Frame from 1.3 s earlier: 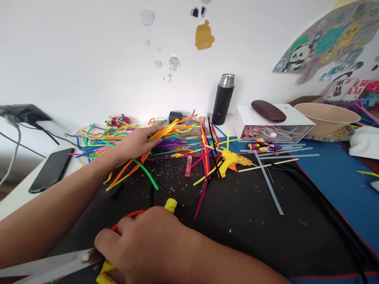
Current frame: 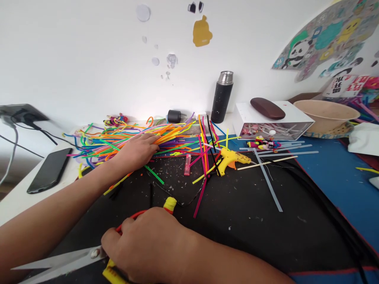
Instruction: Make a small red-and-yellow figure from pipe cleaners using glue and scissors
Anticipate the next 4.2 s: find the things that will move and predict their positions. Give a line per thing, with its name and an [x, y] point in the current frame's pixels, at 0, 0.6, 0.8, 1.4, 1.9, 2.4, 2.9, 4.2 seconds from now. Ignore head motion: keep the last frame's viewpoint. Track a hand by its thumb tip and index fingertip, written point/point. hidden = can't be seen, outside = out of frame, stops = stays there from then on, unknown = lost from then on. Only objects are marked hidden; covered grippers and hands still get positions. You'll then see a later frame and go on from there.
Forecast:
red-and-yellow handled scissors: [98, 253] [101, 253] [102, 252] [102, 254] [103, 254] [106, 253] [105, 254] [109, 252]
bunch of orange and yellow pipe cleaners: [149, 147] [148, 143] [149, 143] [149, 145] [143, 146] [146, 145] [145, 145] [136, 149]
left hand: [154, 149]/[158, 152] [154, 146]/[157, 149] [152, 147]/[156, 149] [155, 147]/[156, 151] [159, 161]/[160, 164] [159, 153]/[162, 154] [161, 153]/[162, 157] [161, 174]/[169, 172]
right hand: [112, 251]/[116, 241] [118, 248]/[119, 238] [119, 248]/[120, 238] [121, 248]/[120, 237] [121, 248]/[122, 241] [122, 249]/[123, 243] [121, 250]/[122, 243] [121, 246]/[126, 240]

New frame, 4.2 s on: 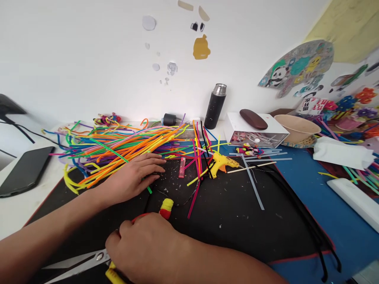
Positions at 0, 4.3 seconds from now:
left hand: [158, 176]/[165, 175] [157, 156]/[157, 153]

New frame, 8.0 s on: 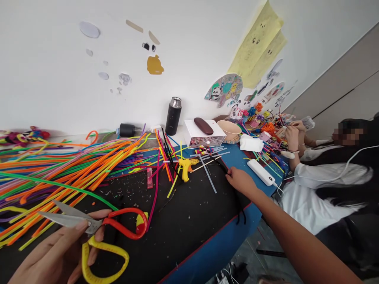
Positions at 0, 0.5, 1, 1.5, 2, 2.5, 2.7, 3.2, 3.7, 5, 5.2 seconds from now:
red-and-yellow handled scissors: hidden hidden [98, 229] [97, 227] [59, 226] [73, 213] [107, 180] [120, 178] [115, 186] [107, 204] [103, 210]
bunch of long black pipe cleaners: [233, 185] [237, 187] [201, 168] [173, 156] [172, 159] stops
short black pipe cleaner piece: [118, 230] [118, 230] [118, 230] [118, 230] [118, 230] [118, 230] [118, 230] [118, 230] [118, 230] [85, 206] [83, 206]
right hand: [228, 175]/[229, 175] [232, 178]/[232, 181] [190, 154]/[196, 158] [154, 147]/[159, 153] [75, 243]/[84, 221] [71, 230]/[77, 202] [108, 191]/[103, 182] [115, 181]/[107, 178] [104, 195]/[103, 191] [87, 215]/[97, 211] [79, 227]/[92, 217]

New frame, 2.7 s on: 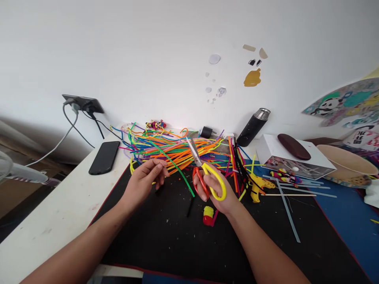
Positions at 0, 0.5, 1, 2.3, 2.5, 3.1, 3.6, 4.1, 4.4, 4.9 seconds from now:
red-and-yellow handled scissors: [202, 167] [210, 170] [206, 176] [197, 186] [194, 189] [190, 191] [193, 190] [193, 192] [195, 190] [191, 194]
short black pipe cleaner piece: [189, 207] [189, 207] [189, 207] [179, 179] [178, 179] [179, 181] [181, 183] [183, 185] [186, 183] [183, 184]
left hand: [165, 164]/[167, 166] [165, 187]/[156, 188] [169, 189]/[163, 192] [179, 182]/[176, 185] [179, 183]/[175, 184] [182, 184]/[177, 188] [184, 186]/[178, 190] [186, 188]/[179, 192] [171, 173]/[166, 185] [180, 187]/[179, 186]
right hand: [204, 176]/[196, 167] [210, 170]/[199, 165] [201, 177]/[195, 173] [188, 186]/[188, 186] [184, 191]/[185, 188] [178, 197]/[182, 192] [182, 193]/[184, 191] [182, 196]/[186, 195] [185, 193]/[190, 195] [180, 197]/[184, 196]

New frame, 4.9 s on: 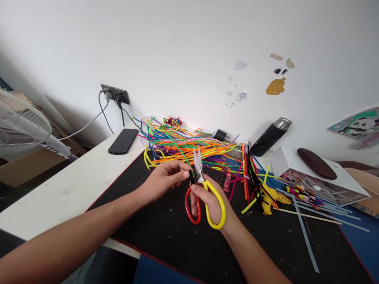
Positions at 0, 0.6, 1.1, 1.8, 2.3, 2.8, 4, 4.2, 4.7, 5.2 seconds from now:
red-and-yellow handled scissors: [201, 182] [198, 181] [192, 185] [168, 198] [163, 206] stops
short black pipe cleaner piece: [192, 175] [195, 177] [187, 178] [141, 141] [184, 166] [188, 173] [194, 182] [192, 182] [193, 178] [191, 181]
left hand: [192, 173]/[189, 174] [187, 166]/[183, 177] [194, 182]/[187, 186] [156, 145]/[154, 144] [188, 169]/[183, 173] [188, 174]/[186, 169] [192, 184]/[192, 180] [191, 183]/[193, 183] [190, 179]/[184, 185] [192, 184]/[185, 188]
right hand: [190, 184]/[193, 185] [191, 183]/[195, 188] [185, 184]/[187, 187] [166, 214]/[167, 192] [170, 212]/[168, 195] [182, 188]/[181, 189] [198, 175]/[197, 190] [195, 177]/[193, 191] [199, 174]/[195, 178] [193, 182]/[191, 186]

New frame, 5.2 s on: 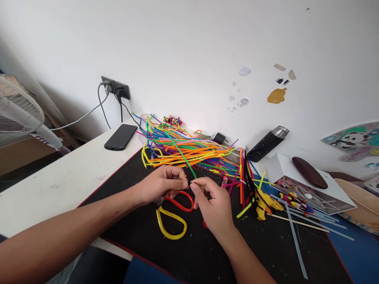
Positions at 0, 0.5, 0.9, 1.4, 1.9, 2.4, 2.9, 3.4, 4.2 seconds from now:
left hand: [192, 186]/[184, 189] [190, 189]/[185, 193] [190, 182]/[182, 187] [188, 188]/[183, 190] [191, 181]/[186, 187] [185, 178]/[187, 182] [188, 178]/[186, 183] [187, 184]/[190, 182] [192, 177]/[188, 181]
right hand: [192, 184]/[190, 188] [193, 181]/[196, 194] [193, 182]/[193, 183] [193, 186]/[194, 193] [195, 181]/[198, 188] [197, 179]/[200, 187] [196, 180]/[201, 188] [196, 181]/[200, 190] [189, 183]/[190, 191]

